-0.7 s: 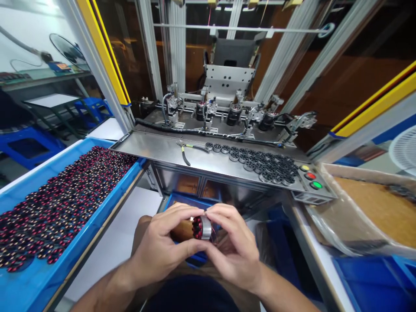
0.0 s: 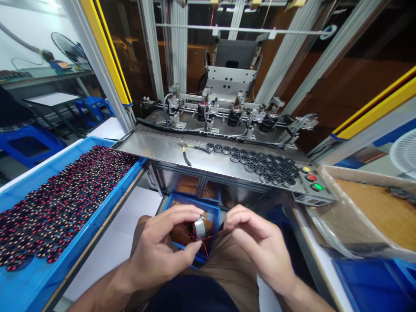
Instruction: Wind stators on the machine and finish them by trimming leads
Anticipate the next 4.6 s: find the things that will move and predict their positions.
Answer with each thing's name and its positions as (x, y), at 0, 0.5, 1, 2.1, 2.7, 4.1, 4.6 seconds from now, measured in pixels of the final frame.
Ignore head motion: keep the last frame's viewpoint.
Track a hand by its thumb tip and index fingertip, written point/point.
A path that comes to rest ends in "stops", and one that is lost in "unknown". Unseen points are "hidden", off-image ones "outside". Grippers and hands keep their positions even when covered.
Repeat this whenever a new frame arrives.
red wire-wound stator: (197, 229) (197, 247) (188, 245) (147, 213) (170, 219) (169, 224) (173, 230)
green and black wire cutters: (188, 150) (188, 150) (188, 150) (187, 149) (199, 253) (188, 250) (189, 247)
left hand: (196, 240)/(201, 218) (188, 257)/(204, 233) (183, 252)/(197, 233) (151, 222)/(148, 201) (174, 227)/(171, 205) (169, 233)/(170, 219) (170, 239)/(173, 224)
right hand: (231, 228)/(227, 231) (217, 241)/(208, 243) (200, 259)/(194, 258) (188, 152)/(189, 150) (199, 277)/(193, 240) (202, 266)/(183, 235) (200, 267)/(184, 229)

